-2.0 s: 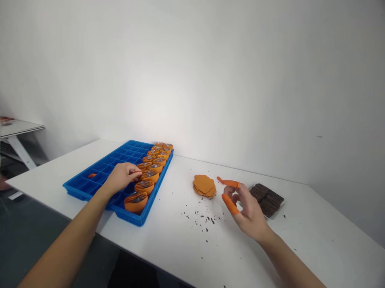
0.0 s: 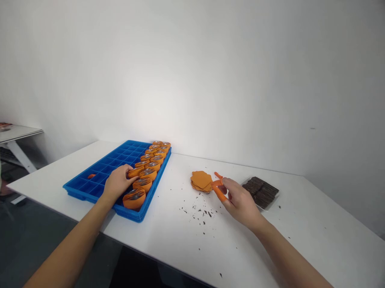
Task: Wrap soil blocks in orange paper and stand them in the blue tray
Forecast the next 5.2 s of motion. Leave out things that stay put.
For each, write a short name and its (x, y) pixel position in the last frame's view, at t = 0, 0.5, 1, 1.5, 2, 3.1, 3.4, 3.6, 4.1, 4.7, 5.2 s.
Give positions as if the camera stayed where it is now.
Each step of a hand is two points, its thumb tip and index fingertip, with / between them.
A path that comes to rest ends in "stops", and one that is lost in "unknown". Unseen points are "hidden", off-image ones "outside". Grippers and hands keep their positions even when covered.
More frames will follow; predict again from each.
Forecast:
orange paper wrapper: (202, 179) (202, 179) (202, 179) (203, 183) (204, 185) (212, 181) (213, 185) (214, 187) (207, 185) (207, 191) (205, 190)
left hand: (136, 175)/(132, 172) (191, 184)/(191, 183) (208, 192)/(205, 182) (207, 194)/(202, 194) (196, 195)/(199, 199) (216, 182)/(215, 187) (217, 186)/(218, 191) (218, 188)/(220, 192) (213, 187)/(216, 187) (212, 191)/(214, 192) (210, 190)/(199, 197)
right hand: (215, 187)/(214, 190) (241, 171)/(237, 176) (255, 177)/(248, 177) (239, 184)/(234, 185) (219, 189)/(216, 184) (216, 187)/(222, 196) unknown

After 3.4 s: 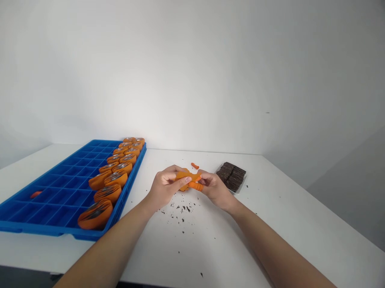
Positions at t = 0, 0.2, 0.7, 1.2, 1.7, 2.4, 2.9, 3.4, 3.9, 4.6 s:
orange paper wrapper: (187, 178) (188, 179) (182, 179) (183, 184) (180, 184) (184, 185) (186, 186) (191, 190) (193, 191) (190, 189)
dark soil block: hidden hidden hidden hidden hidden hidden (235, 177) (225, 180) (211, 186) (211, 165)
left hand: (191, 178)/(192, 183) (192, 180)/(194, 184) (188, 180)/(191, 178) (188, 183)/(189, 184) (185, 182)/(175, 192) (185, 184)/(176, 192) (190, 186)/(187, 190) (197, 192)/(194, 193) (198, 198)/(194, 190) (197, 191)/(200, 188)

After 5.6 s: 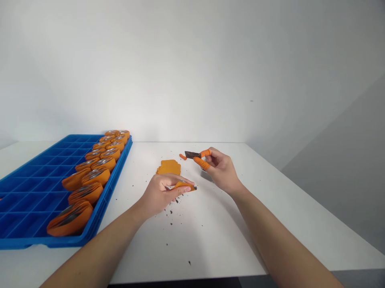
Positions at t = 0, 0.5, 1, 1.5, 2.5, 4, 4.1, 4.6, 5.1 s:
orange paper wrapper: (183, 186) (171, 174) (172, 175) (171, 177) (173, 181) (174, 179) stops
dark soil block: (193, 155) (191, 160) (188, 165) (186, 171) (186, 172) (183, 169) (183, 167) (183, 170) (184, 170)
left hand: (189, 186)/(193, 188) (180, 175)/(176, 178) (184, 181)/(169, 175) (180, 181)/(171, 175) (180, 184)/(172, 177) (184, 186)/(170, 173) (179, 183)/(169, 171) (173, 184)/(169, 171) (172, 184)/(168, 172)

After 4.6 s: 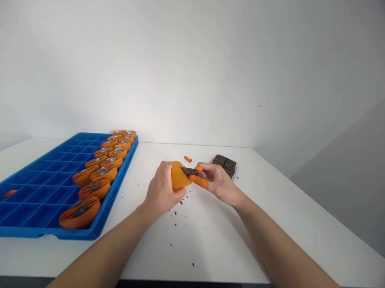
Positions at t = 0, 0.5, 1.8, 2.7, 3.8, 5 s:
orange paper wrapper: (179, 178) (180, 178) (180, 179) (180, 178) (178, 180) (109, 160)
dark soil block: (189, 172) (191, 173) (190, 174) (187, 173) (182, 178) hidden
left hand: (178, 186)/(175, 173) (178, 186)/(174, 174) (177, 187)/(177, 173) (180, 185)/(175, 173) (182, 184)/(178, 176) (102, 156)/(105, 162)
right hand: (189, 179)/(204, 181) (190, 178)/(208, 182) (188, 182)/(200, 183) (202, 167)/(191, 177) (182, 186)/(187, 172) (185, 184)/(184, 178)

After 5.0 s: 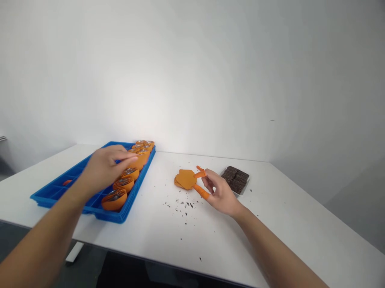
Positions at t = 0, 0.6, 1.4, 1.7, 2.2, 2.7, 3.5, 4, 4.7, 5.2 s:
orange paper wrapper: (138, 162) (118, 171) (116, 173) (116, 171) (116, 174) stops
left hand: (137, 157)/(136, 163) (117, 171)/(117, 175) (117, 176)/(109, 174) (118, 175)/(109, 175) (114, 165)/(117, 170) (123, 169)/(122, 167) (124, 170)/(123, 164) (123, 166)/(118, 160) (181, 185)/(188, 176) (185, 188)/(187, 191)
right hand: (195, 186)/(195, 181) (195, 185)/(193, 180) (194, 185)/(193, 183) (197, 181)/(195, 179) (202, 178)/(200, 178) (200, 180)/(198, 180) (199, 181)/(196, 183) (200, 179)/(199, 184) (201, 185)/(197, 184) (204, 186)/(199, 184)

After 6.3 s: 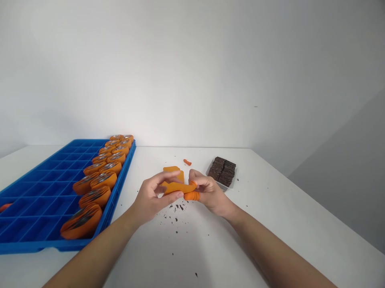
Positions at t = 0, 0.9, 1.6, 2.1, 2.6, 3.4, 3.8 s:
orange paper wrapper: (178, 188) (178, 191) (175, 192) (174, 192) (178, 193) (182, 198) (182, 199)
dark soil block: hidden hidden hidden hidden (228, 176) (202, 194) (198, 195)
left hand: (181, 192)/(181, 177) (180, 191)/(183, 191) (183, 191)/(164, 201) (180, 191)/(164, 199) (184, 194)/(171, 196) (190, 205)/(179, 197) (191, 205)/(179, 197)
right hand: (183, 197)/(191, 196) (206, 171)/(206, 172) (223, 180)/(227, 174) (227, 179)/(232, 178) (219, 176)/(230, 179) (205, 193)/(213, 197) (201, 198)/(210, 198)

